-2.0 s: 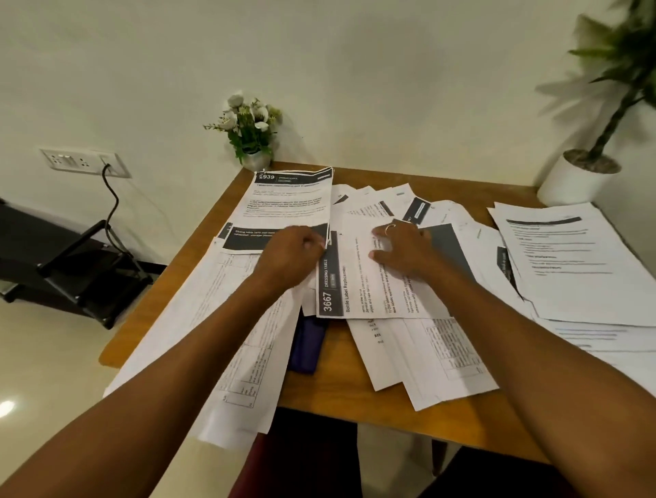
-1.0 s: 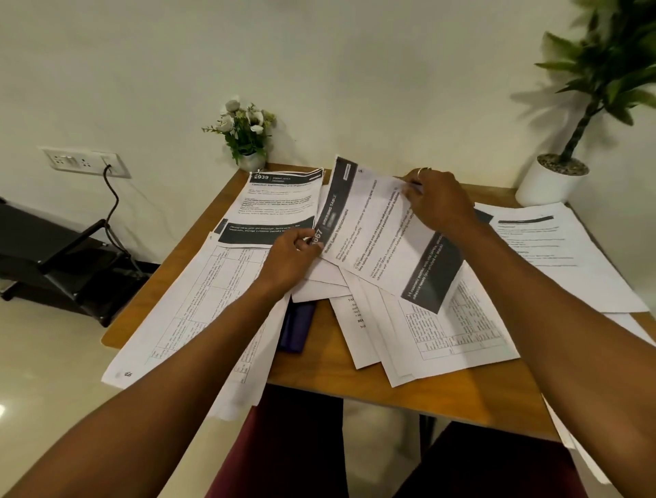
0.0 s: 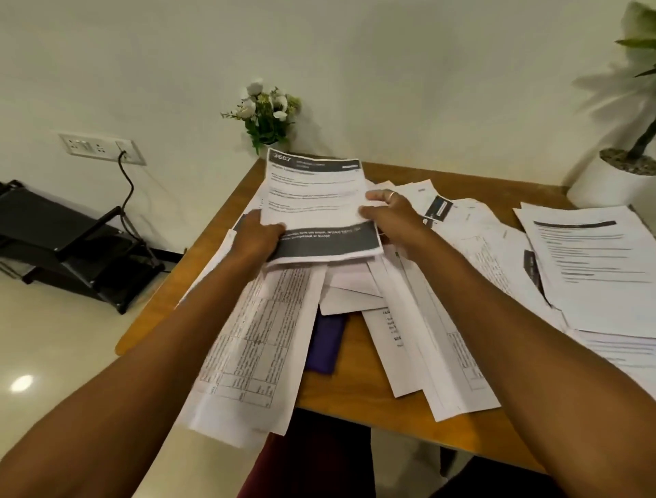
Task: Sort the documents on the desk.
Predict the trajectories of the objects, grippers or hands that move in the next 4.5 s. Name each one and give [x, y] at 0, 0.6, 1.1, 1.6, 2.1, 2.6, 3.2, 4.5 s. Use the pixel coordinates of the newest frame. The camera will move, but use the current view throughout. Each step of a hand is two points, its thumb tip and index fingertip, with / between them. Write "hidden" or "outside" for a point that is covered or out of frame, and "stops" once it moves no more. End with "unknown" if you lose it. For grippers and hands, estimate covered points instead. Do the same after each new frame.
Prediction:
dark-banded sheet numbered 3667: [318, 207] [295, 199] [290, 201] stops
sheet with printed table: [477, 303] [477, 303] [488, 320] [486, 314] [475, 285] [323, 310] [250, 329] [230, 322]
text sheet with thin header bar: hidden hidden hidden hidden hidden [479, 310] [479, 310] [469, 320]
left hand: [283, 220]/[271, 209] [274, 214]/[257, 182] [421, 304]/[415, 288] [429, 325]/[413, 285] [423, 275]/[380, 248] [286, 270]/[283, 282] [213, 300]/[197, 277] [421, 342]/[406, 304]
right hand: [359, 208]/[362, 197] [389, 234]/[383, 234] [483, 283]/[500, 262] [487, 280]/[517, 247] [504, 237]/[507, 230] [374, 286]/[382, 263] [302, 313]/[308, 288] [495, 292]/[510, 270]

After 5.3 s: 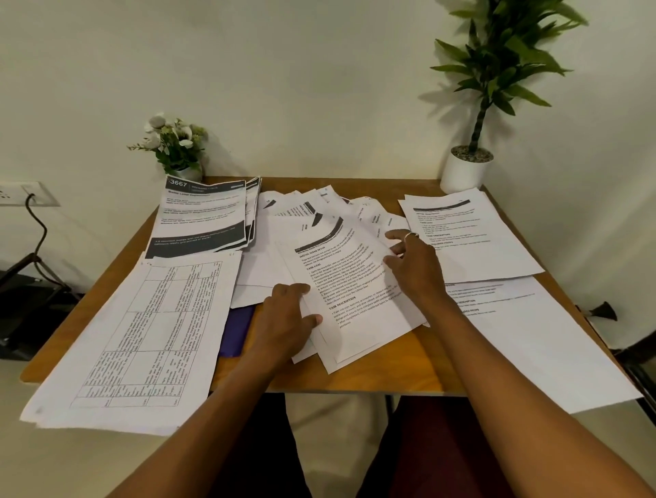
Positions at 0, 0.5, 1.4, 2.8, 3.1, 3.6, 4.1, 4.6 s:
text sheet with thin header bar: [348, 287] [435, 237] [466, 237] hidden hidden hidden hidden hidden
text sheet with thin header bar: hidden [348, 288] [350, 294] [460, 241] stops
dark-banded sheet numbered 3644: hidden hidden [411, 232] [411, 232] [411, 232] [383, 241] [332, 247] [293, 232]
left hand: [319, 313]/[305, 285] [354, 305]/[337, 282] [349, 312]/[342, 289] [354, 289]/[337, 270] [352, 291]/[336, 275] [332, 287]/[324, 273] [287, 251]/[275, 232] [306, 251]/[275, 243]
right hand: [385, 256]/[388, 236] [484, 244]/[487, 233] [435, 244]/[437, 241] [504, 239]/[485, 233] [476, 232]/[477, 220] [398, 249]/[397, 243] [328, 312]/[336, 254] [317, 269]/[315, 261]

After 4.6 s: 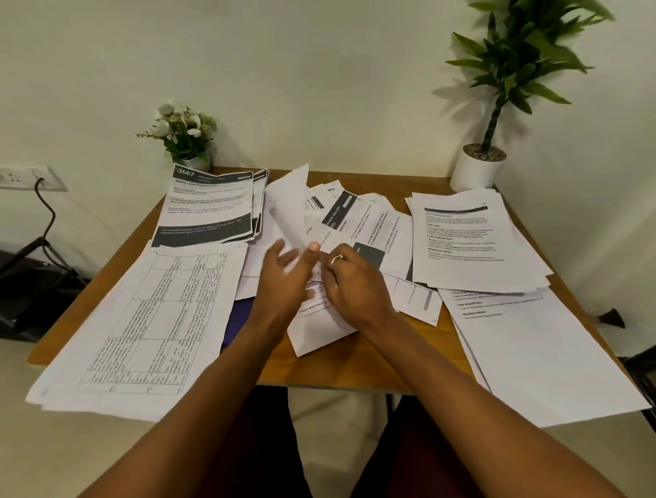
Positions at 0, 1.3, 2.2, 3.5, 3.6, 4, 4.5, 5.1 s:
dark-banded sheet numbered 3644: [302, 226] [209, 207] [196, 213] [196, 213] [196, 213] [196, 213] [196, 213] hidden
dark-banded sheet numbered 3087: [374, 228] [374, 228] [369, 228] [372, 228] [370, 222] [330, 195] [306, 236] [212, 212]
left hand: [312, 245]/[281, 236] [183, 197]/[169, 182] [333, 236]/[314, 223] [338, 231]/[324, 210] [338, 232]/[329, 219] [282, 172]/[278, 171] [259, 185]/[255, 186] [174, 209]/[173, 202]
right hand: [323, 264]/[321, 256] [300, 271]/[297, 253] [349, 261]/[364, 243] [350, 262]/[364, 246] [350, 263]/[365, 245] [342, 247]/[370, 213] [351, 224]/[354, 215] [256, 247]/[251, 240]

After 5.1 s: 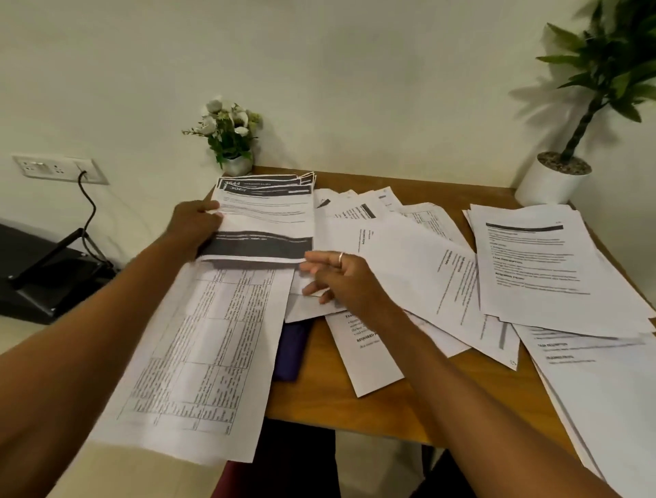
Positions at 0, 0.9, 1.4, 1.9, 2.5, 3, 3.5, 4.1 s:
dark-banded sheet numbered 3087: [260, 220] [236, 226] stops
half-blank text sheet with header bar: [430, 277] [427, 272] [387, 355] [424, 368] [620, 466] outside [636, 441] outside
half-blank text sheet with header bar: [333, 246] [333, 246] [333, 246] [333, 246] [333, 246] [333, 246] [333, 246] [371, 264]
left hand: [221, 216]/[219, 207] [362, 241]/[355, 231] [310, 228]/[343, 256] [360, 308]/[360, 287] [489, 385]/[491, 371] [549, 408]/[531, 374] [540, 392]/[512, 359] [403, 299]/[398, 285]
right hand: [313, 267]/[306, 256] [411, 292]/[404, 274] [415, 343]/[422, 355] [480, 311]/[460, 310] [640, 429]/[619, 407] outside [655, 382]/[654, 365] [443, 327]/[433, 318]

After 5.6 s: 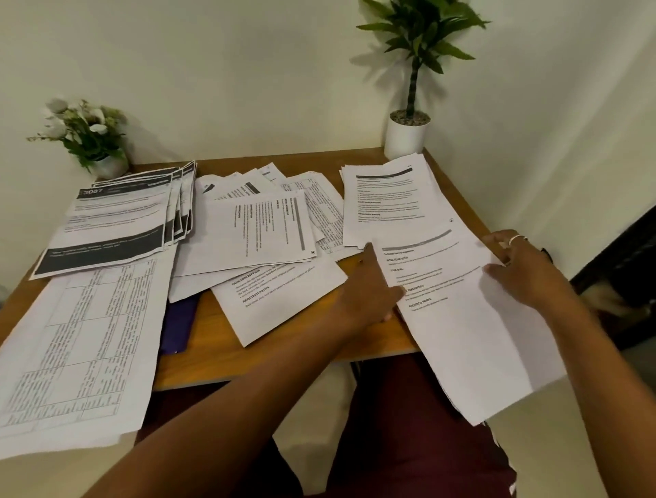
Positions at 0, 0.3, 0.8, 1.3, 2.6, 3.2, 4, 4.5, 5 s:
half-blank text sheet with header bar: [466, 313] [457, 307] [457, 300] [457, 300] [457, 300] hidden hidden hidden hidden
half-blank text sheet with header bar: [246, 232] [246, 232] [238, 232] [241, 222] [443, 283] [460, 305] [410, 295] stops
half-blank text sheet with header bar: hidden hidden hidden hidden [246, 232] [246, 232] [235, 231] [310, 197] [388, 259]
left hand: [405, 286]/[385, 244] [385, 276]/[358, 239] [280, 266]/[278, 258] [262, 260]/[257, 248] [397, 276]/[397, 273] [407, 285]/[378, 281] [269, 257]/[249, 239] [275, 211]/[244, 191] [343, 237]/[340, 230]
right hand: [486, 270]/[482, 247] [456, 278]/[448, 259] [303, 251]/[314, 246] [329, 218]/[326, 209] [461, 267]/[458, 233] [442, 269]/[435, 248] [303, 232]/[301, 226] [371, 164]/[353, 157] [424, 163]/[409, 181]

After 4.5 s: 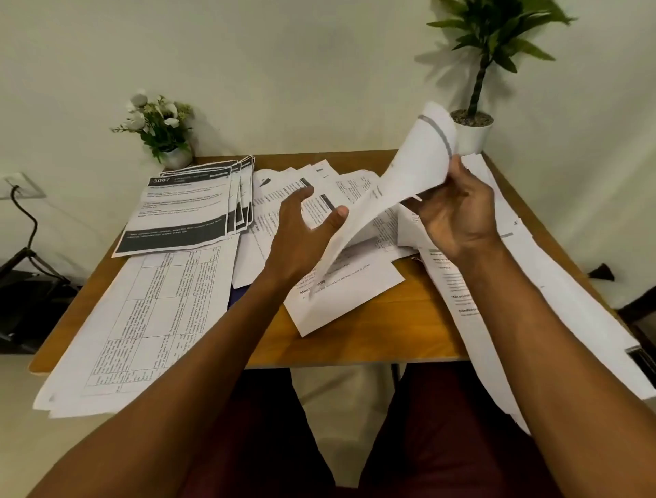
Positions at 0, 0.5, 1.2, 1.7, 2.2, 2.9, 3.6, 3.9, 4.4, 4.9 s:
half-blank text sheet with header bar: [384, 195] [463, 263] [537, 312] [514, 302] stops
text sheet with thin header bar: [277, 228] [277, 228] [277, 228] [302, 230] [296, 228] [408, 221] [461, 194] [456, 191] [448, 194] [448, 194]
text sheet with thin header bar: hidden [298, 196] [298, 196] [298, 196] [298, 196] [298, 196] [298, 196] [298, 196] [288, 203] [353, 181]
left hand: [345, 207]/[311, 186] [409, 237]/[404, 230] [473, 280]/[466, 257] [330, 262]/[312, 234] [314, 254]/[308, 257] [371, 215]/[354, 205] [418, 215]/[407, 206] [396, 215]/[389, 206] [305, 240]/[298, 225] [311, 200]/[290, 188]
right hand: [446, 164]/[426, 157] [505, 166]/[480, 184] [466, 279]/[464, 262] [356, 253]/[360, 247] [332, 231]/[333, 242] [451, 188]/[455, 177] [478, 230]/[482, 223] [434, 223]/[440, 212] [316, 222]/[312, 217] [402, 191]/[399, 179]

